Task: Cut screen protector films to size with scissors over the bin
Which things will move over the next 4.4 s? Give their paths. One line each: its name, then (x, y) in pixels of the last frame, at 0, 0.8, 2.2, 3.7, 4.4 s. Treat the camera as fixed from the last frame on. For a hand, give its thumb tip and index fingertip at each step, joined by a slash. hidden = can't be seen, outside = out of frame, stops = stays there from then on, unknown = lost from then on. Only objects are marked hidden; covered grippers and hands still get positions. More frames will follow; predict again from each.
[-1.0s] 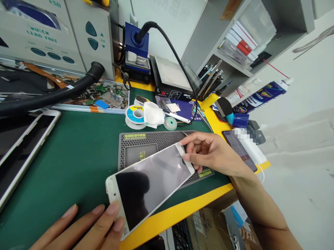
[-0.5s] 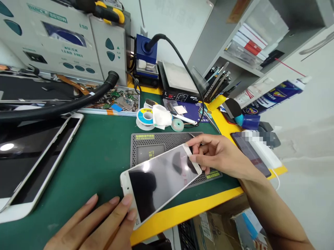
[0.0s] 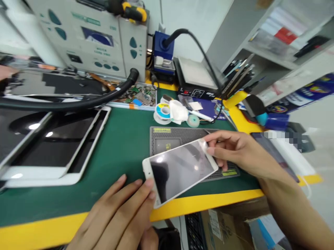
clear screen protector film: (182, 170) (195, 167) hidden hidden hidden
left hand: (138, 212)/(156, 201) (130, 218)/(149, 195) unknown
right hand: (205, 151)/(201, 144) (211, 147)/(205, 142) unknown

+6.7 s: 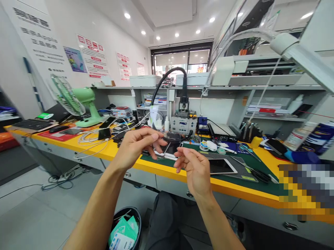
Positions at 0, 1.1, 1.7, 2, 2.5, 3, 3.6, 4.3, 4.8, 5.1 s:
clear screen protector film: (167, 135) (169, 137) (165, 135) (166, 133) (170, 135) (168, 135) (169, 137) (166, 145) (168, 147) (166, 149)
left hand: (158, 137)/(162, 138) (163, 141)/(167, 143) (161, 141)/(165, 142) (160, 141)/(164, 143) (160, 143)/(164, 145) (158, 144)/(163, 146) (160, 148)/(166, 151) (153, 153)/(161, 155) (157, 173)/(159, 173) (156, 171)/(156, 176)
right hand: (184, 150)/(176, 150) (184, 151)/(177, 153) (184, 152)/(177, 155) (181, 155)/(176, 156) (180, 155)/(175, 156) (179, 156)/(175, 157) (184, 142)/(181, 135) (179, 139)/(177, 139) (176, 140)/(174, 139) (175, 141)/(173, 140)

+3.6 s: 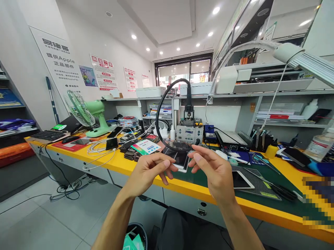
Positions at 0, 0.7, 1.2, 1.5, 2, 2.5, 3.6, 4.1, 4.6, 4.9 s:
clear screen protector film: (180, 149) (177, 157) (178, 159) (176, 161) (175, 168) (163, 189) (137, 189) (122, 189) (75, 235) outside
black-handled scissors: (276, 187) (276, 187) (276, 187) (276, 187) (276, 187) (276, 187) (276, 187) (232, 198) (175, 213) (129, 239)
left hand: (171, 161)/(176, 163) (163, 167)/(172, 169) (168, 188)/(170, 188) (167, 186)/(167, 191) (158, 194)/(158, 194) unknown
right hand: (196, 154)/(192, 147) (190, 152)/(187, 151) (187, 152)/(184, 151) (185, 153)/(183, 152) (184, 158)/(179, 157) (173, 197)/(164, 199) (205, 185)/(201, 185) unknown

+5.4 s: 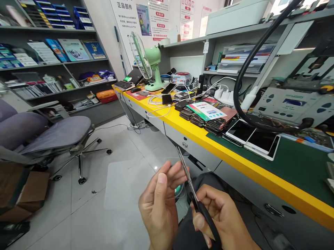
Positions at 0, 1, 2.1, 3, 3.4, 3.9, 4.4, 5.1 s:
clear screen protector film: (138, 184) (135, 188) (128, 187) (124, 185) (121, 193) (122, 199) (119, 203) (116, 202)
black-handled scissors: (195, 197) (190, 198) (177, 196) (170, 196) (172, 198) (173, 198) (172, 199) (173, 201)
left hand: (162, 175)/(167, 164) (160, 178)/(165, 169) (150, 176)/(154, 170) (145, 177)/(150, 172) (145, 179)/(150, 172) (148, 179)/(152, 173) (148, 181)/(151, 174) (147, 182)/(150, 177)
right hand: (186, 229)/(199, 214) (189, 219)/(193, 217) (170, 215)/(180, 214) (164, 213)/(175, 213) (169, 213)/(175, 215) (168, 214)/(174, 216) (167, 215)/(174, 217) (170, 219)/(174, 220)

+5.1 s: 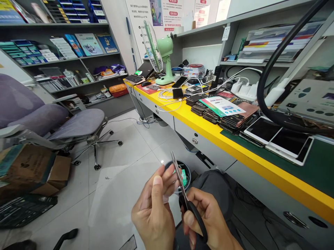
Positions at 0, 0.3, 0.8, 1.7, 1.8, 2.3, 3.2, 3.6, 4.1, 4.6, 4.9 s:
clear screen protector film: (130, 191) (130, 184) (130, 179) (132, 179) (132, 179) (132, 177) (139, 157) (126, 164) (140, 152) (167, 169) (173, 181)
black-handled scissors: (184, 197) (187, 199) (187, 199) (189, 199) (189, 199) (186, 198) (208, 184) (193, 178) (208, 179) (205, 183) (199, 188)
left hand: (160, 175)/(162, 170) (156, 175)/(161, 172) (157, 174)/(163, 171) (161, 174)/(166, 172) (161, 174)/(165, 172) (161, 173)/(165, 171) (164, 169)/(173, 169) (157, 165)/(168, 166) (159, 161)/(166, 162) (179, 176)/(186, 176) (187, 188)/(200, 191)
right hand: (182, 214)/(185, 215) (187, 219)/(187, 218) (187, 217)/(191, 217) (188, 223)/(191, 217) (188, 223)/(191, 217) (182, 218)/(191, 217) (200, 199)/(190, 186) (187, 182)/(194, 191) (224, 174)/(204, 204) (215, 187)/(197, 209) (214, 204)/(194, 215)

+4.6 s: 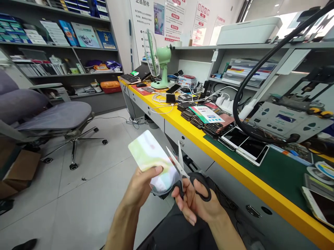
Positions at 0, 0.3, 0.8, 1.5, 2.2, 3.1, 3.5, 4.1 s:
clear screen protector film: (154, 161) (158, 171) (153, 173) (145, 175) (133, 172) (137, 174) stops
black-handled scissors: (185, 175) (180, 180) (170, 178) (161, 186) (150, 188) stops
left hand: (164, 167)/(170, 168) (170, 178)/(180, 180) (162, 181)/(172, 183) (154, 184)/(162, 191) (143, 183)/(151, 189) (147, 186)/(154, 192) (147, 186)/(154, 193) (144, 187)/(149, 190)
right hand: (193, 178)/(176, 197) (190, 192)/(173, 203) (185, 172)/(176, 179) (165, 170)/(168, 172) (157, 154)/(159, 157) (157, 151)/(153, 168) (162, 146)/(154, 154) (160, 154)/(157, 156)

